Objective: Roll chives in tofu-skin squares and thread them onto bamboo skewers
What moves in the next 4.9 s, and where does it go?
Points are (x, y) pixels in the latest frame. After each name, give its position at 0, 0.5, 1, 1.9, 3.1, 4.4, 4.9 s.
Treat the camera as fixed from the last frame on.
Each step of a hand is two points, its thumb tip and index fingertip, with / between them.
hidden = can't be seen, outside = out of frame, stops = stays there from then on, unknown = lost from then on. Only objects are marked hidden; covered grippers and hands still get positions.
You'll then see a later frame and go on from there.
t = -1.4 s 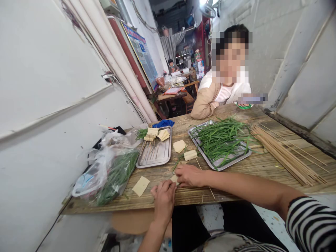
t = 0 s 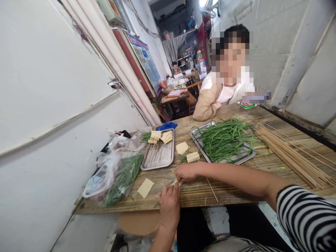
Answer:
bamboo skewer with tofu rolls: (193, 157) (193, 157) (193, 157) (193, 157) (193, 157) (192, 191) (188, 187)
left hand: (178, 188)/(179, 184) (178, 189)/(181, 189) (177, 188)/(180, 190) (176, 189)/(178, 185) (174, 182)/(175, 183) stops
right hand: (181, 182)/(183, 184) (179, 179)/(172, 176) (182, 183)/(181, 181) (179, 184)/(185, 182) (178, 172)/(171, 164) (219, 199)/(213, 197) (210, 196)/(206, 194)

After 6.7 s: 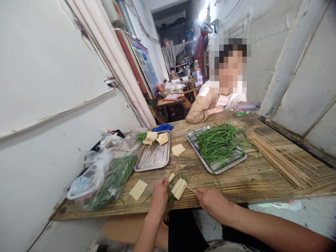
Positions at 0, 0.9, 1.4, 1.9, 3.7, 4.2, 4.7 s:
tofu-skin chive roll: hidden (170, 179) (173, 170) hidden hidden hidden hidden
bamboo skewer with tofu rolls: (180, 188) (175, 182) (180, 174) hidden (199, 160) stops
tofu-skin square: hidden hidden (178, 150) (178, 150) hidden (178, 188) (178, 188)
right hand: (201, 199)/(198, 199) (192, 190)/(190, 190) (197, 181)/(194, 180) unknown

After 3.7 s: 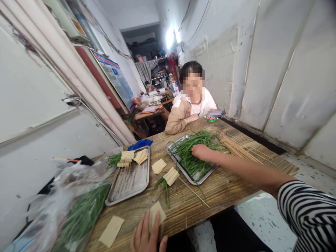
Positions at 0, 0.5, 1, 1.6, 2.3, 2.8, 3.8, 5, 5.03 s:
small bunch of chives: hidden hidden (195, 156) (191, 157) (179, 168) (180, 165) (175, 179) (163, 181) (163, 182)
right hand: (196, 155)/(196, 156) (198, 157)/(198, 158) (201, 151)/(200, 153) (196, 154)/(195, 156) (182, 168)/(183, 168) (181, 168)/(186, 169) (174, 166)/(175, 168) (165, 172)/(167, 178) (164, 173)/(167, 180)

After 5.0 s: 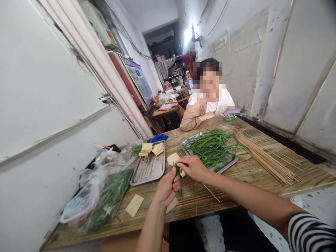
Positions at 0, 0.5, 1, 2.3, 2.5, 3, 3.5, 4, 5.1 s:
tofu-skin square: (172, 204) (172, 204) (172, 204) (172, 204) (172, 204) (172, 204) (167, 197) stops
small bunch of chives: (177, 172) (167, 179) (167, 195) (160, 193) (162, 198) (167, 201) (169, 201) (169, 202) hidden
left hand: (178, 167)/(180, 172) (164, 172)/(169, 182) (171, 182)/(169, 189) (161, 189)/(164, 183) (164, 200)/(163, 193) (164, 209)/(168, 203) (165, 211)/(171, 204) (168, 211)/(171, 204) (165, 212)/(171, 202)
right hand: (178, 164)/(180, 170) (173, 179)/(173, 180) (167, 213)/(166, 208) (164, 191)/(165, 194) (168, 196)/(168, 198) (171, 201)/(173, 204) (174, 204)/(177, 204) (174, 206)/(177, 205) (173, 201)/(176, 204)

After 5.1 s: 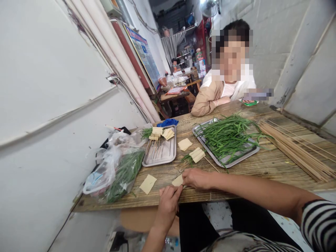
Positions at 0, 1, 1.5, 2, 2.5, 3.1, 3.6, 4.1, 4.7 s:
left hand: (179, 194)/(185, 186) (181, 187)/(185, 187) (182, 187)/(185, 186) (179, 193)/(183, 186) (181, 190)/(184, 188) (179, 192)/(181, 185) (178, 185)/(180, 189) (178, 188)/(179, 184) (178, 184)/(179, 183)
right hand: (186, 185)/(189, 187) (186, 183)/(185, 185) (183, 187)/(186, 187) (184, 183)/(182, 184) (182, 186)/(183, 184) (182, 188)/(187, 186) (181, 184)/(185, 183) (181, 183)/(186, 183) (180, 184)/(184, 183)

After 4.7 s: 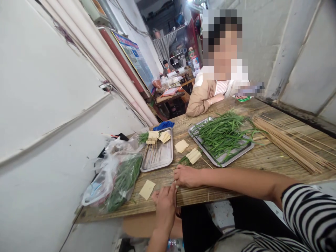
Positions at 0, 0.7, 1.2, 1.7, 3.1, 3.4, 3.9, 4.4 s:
bamboo skewer with tofu rolls: (194, 156) (194, 156) (194, 156) (193, 155) (186, 188) (186, 188) (184, 188) (181, 185)
tofu-skin square: (175, 185) (175, 184) (175, 182) (177, 178) (176, 178) (176, 178) (176, 179) (175, 181)
right hand: (179, 187)/(182, 186) (177, 186)/(180, 185) (179, 178)/(179, 177) (206, 163)/(205, 164) (203, 191)/(203, 194) (203, 192)/(203, 195) (202, 191)/(202, 193) (197, 189)/(193, 189)

